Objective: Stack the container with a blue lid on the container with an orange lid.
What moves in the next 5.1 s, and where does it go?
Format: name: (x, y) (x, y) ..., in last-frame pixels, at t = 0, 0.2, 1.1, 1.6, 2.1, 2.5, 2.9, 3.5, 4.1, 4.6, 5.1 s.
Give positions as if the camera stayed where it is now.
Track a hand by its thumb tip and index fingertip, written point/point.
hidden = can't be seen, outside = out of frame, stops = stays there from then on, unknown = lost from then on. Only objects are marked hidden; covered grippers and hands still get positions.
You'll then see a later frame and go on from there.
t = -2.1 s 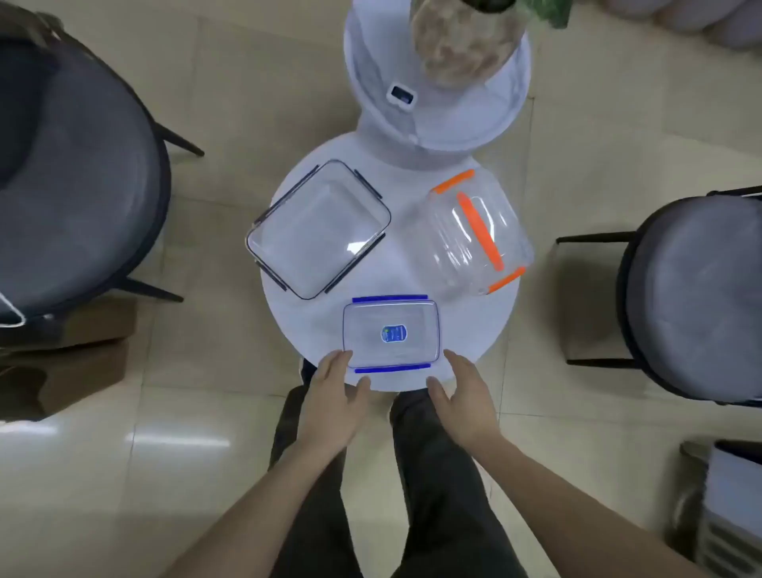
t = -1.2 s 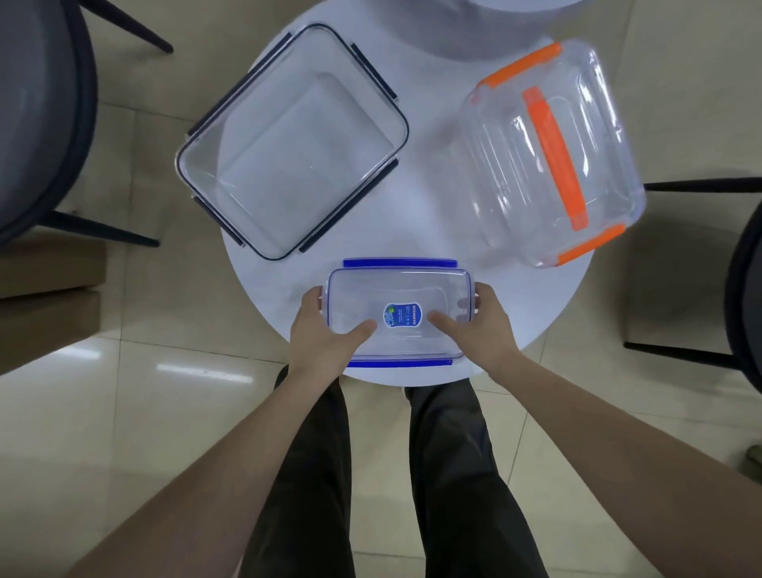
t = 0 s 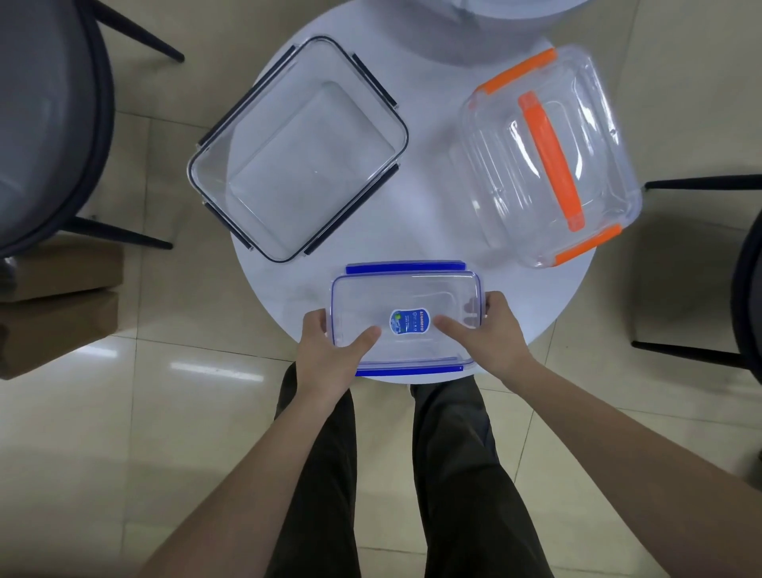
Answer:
clear container with blue lid: (407, 319) (413, 317) (459, 277) (541, 230) (596, 180) (610, 163) (591, 156) (581, 148) stops
left hand: (375, 324)/(334, 309) (371, 321)/(332, 308) (403, 256)/(352, 239) (492, 194)/(430, 167) (565, 204)/(492, 165) (580, 187)/(521, 159) (564, 177)/(509, 154) (554, 171)/(497, 148) (557, 168)/(497, 148) (529, 169)/(488, 173) (506, 184)/(481, 180)
right hand: (435, 314)/(468, 295) (444, 314)/(481, 294) (543, 273)/(541, 272) (643, 260)/(608, 259) (681, 227)/(649, 225) (666, 210)/(646, 215) (641, 198)/(625, 207) (633, 190)/(625, 199) (630, 190)/(630, 206) (656, 196)/(611, 207) (571, 243)/(573, 234)

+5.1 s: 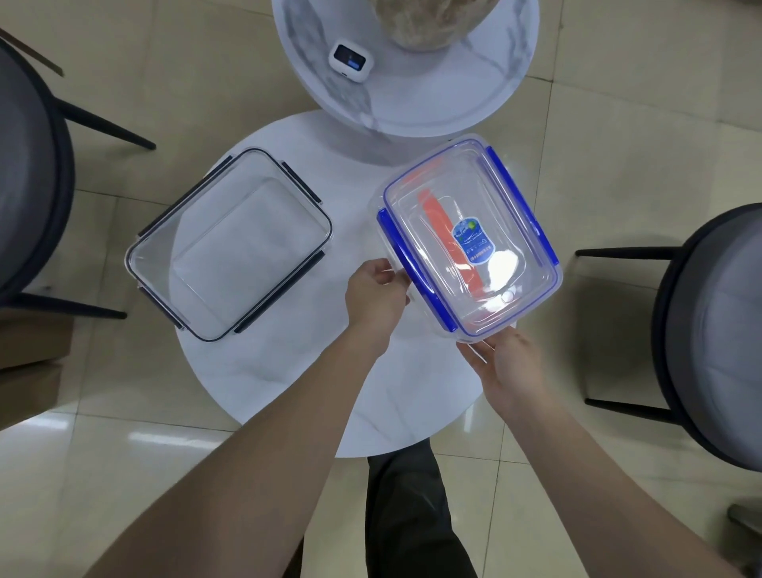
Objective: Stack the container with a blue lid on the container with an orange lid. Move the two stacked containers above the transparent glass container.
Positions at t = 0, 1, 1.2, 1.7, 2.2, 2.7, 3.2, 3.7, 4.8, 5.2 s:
clear container with blue lid: (470, 240) (444, 304) (432, 327) (417, 352) (414, 352) (412, 353) (415, 351) (411, 353) (397, 328) (286, 274)
clear container with orange handle and latches: (452, 245) (420, 302) (407, 321) (388, 342) (384, 341) (382, 343) (387, 344) (380, 349) (341, 322) (224, 277)
left hand: (415, 268)/(397, 264) (410, 351)/(395, 338) (399, 377)/(386, 359) (395, 398)/(374, 381) (346, 391)/(325, 370) (315, 345)/(301, 312) (319, 345)/(314, 310) (309, 357)/(304, 320) (253, 339)/(249, 293) (155, 310)/(150, 261)
right hand: (476, 320)/(481, 310) (467, 355)/(471, 343) (461, 375)/(465, 357) (453, 395)/(460, 371) (455, 388)/(456, 375) (459, 397)/(463, 365) (462, 388)/(464, 371) (465, 388)/(463, 367) (461, 384)/(465, 345) (357, 326)/(351, 287)

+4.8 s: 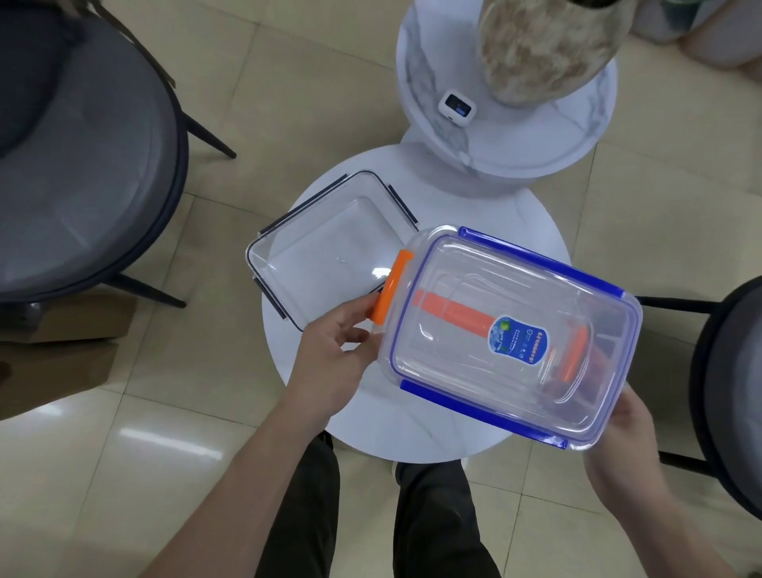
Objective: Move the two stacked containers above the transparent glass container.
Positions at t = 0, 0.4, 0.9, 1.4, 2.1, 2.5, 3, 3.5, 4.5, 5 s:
clear container with blue lid: (513, 337) (431, 276) (346, 196) (342, 193) (337, 200) (335, 215) (321, 213) (306, 206) stops
clear container with orange handle and latches: (482, 324) (417, 277) (352, 218) (350, 215) (343, 221) (344, 230) (332, 230) (318, 229) stops
left hand: (388, 332)/(385, 293) (312, 297)/(316, 255) (256, 245)/(260, 214) (253, 237)/(254, 208) (246, 255)/(243, 222) (268, 296)/(249, 260) (275, 314)/(250, 283) (276, 318)/(250, 286) (273, 315)/(263, 306) (274, 326)/(288, 336)
right hand: (557, 395)/(561, 361) (483, 330)/(498, 295) (422, 272)/(425, 223) (419, 267)/(431, 237) (422, 278)/(421, 264) (419, 283)/(415, 263) (413, 276)/(404, 238) (399, 247)/(391, 222) (402, 248)/(394, 229) (417, 243)/(413, 254)

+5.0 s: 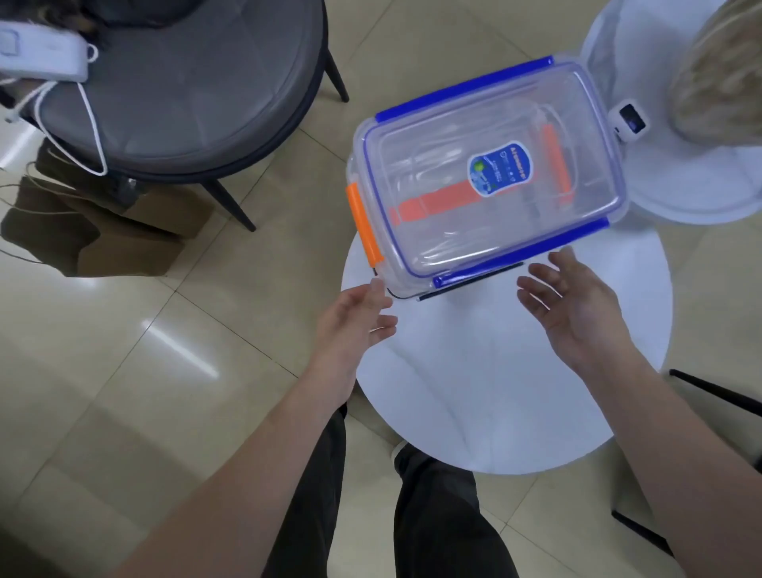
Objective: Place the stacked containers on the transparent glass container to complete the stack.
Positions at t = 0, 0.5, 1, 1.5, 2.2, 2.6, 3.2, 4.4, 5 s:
clear container with blue lid: (491, 172) (491, 172) (491, 172) (479, 171) (541, 187) (627, 226) (722, 286) outside outside
clear container with orange handle and latches: (460, 197) (460, 197) (460, 197) (455, 197) (504, 209) (572, 239) (650, 287) (700, 332) (706, 337)
glass container with black latches: (443, 217) (443, 217) (443, 217) (451, 225) (491, 237) (545, 265) (610, 309) (644, 338) (642, 333)
left hand: (386, 283)/(386, 296) (406, 317)/(404, 318) (397, 287)/(387, 293) (399, 297)/(386, 294) (427, 295)/(414, 290) (471, 304)/(457, 294) (519, 313)/(510, 304) (556, 287)/(550, 282) (567, 315)/(555, 284)
right hand: (556, 249)/(542, 259) (523, 291)/(521, 292) (511, 260)/(508, 272) (510, 258)/(511, 264) (543, 282)/(542, 286) (582, 319)/(577, 323) (614, 375)/(598, 375) (597, 401)/(583, 407) (598, 404)/(591, 407)

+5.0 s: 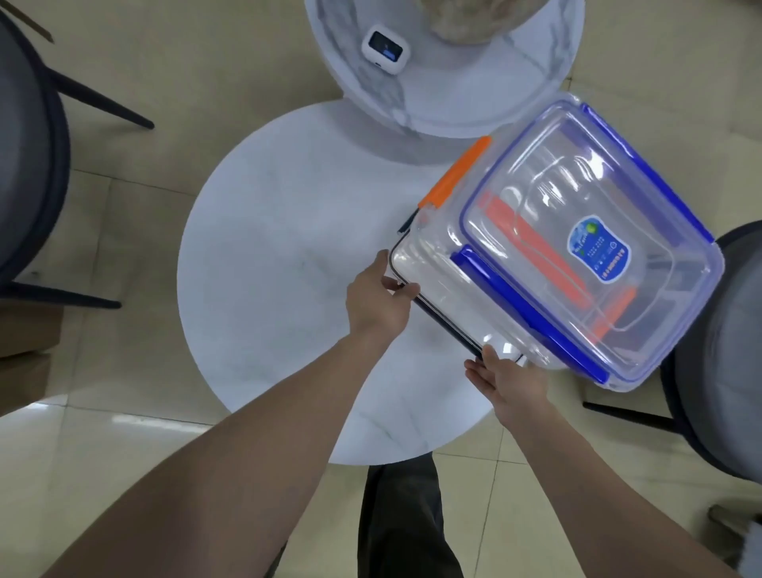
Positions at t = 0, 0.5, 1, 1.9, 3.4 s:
clear container with blue lid: (588, 247) (610, 256) (637, 227) (670, 175) (653, 157)
clear container with orange handle and latches: (530, 254) (546, 261) (570, 235) (602, 191) (590, 182)
glass container with black latches: (483, 269) (492, 266) (512, 242) (540, 209) (539, 215)
left hand: (414, 279)/(395, 251) (418, 271)/(404, 237) (441, 242)/(426, 210) (470, 199)/(460, 175) (495, 233)/(447, 212)
right hand: (482, 351)/(479, 356) (478, 353)/(494, 354) (492, 328)/(516, 331) (501, 293)/(528, 304) (512, 296)/(502, 309)

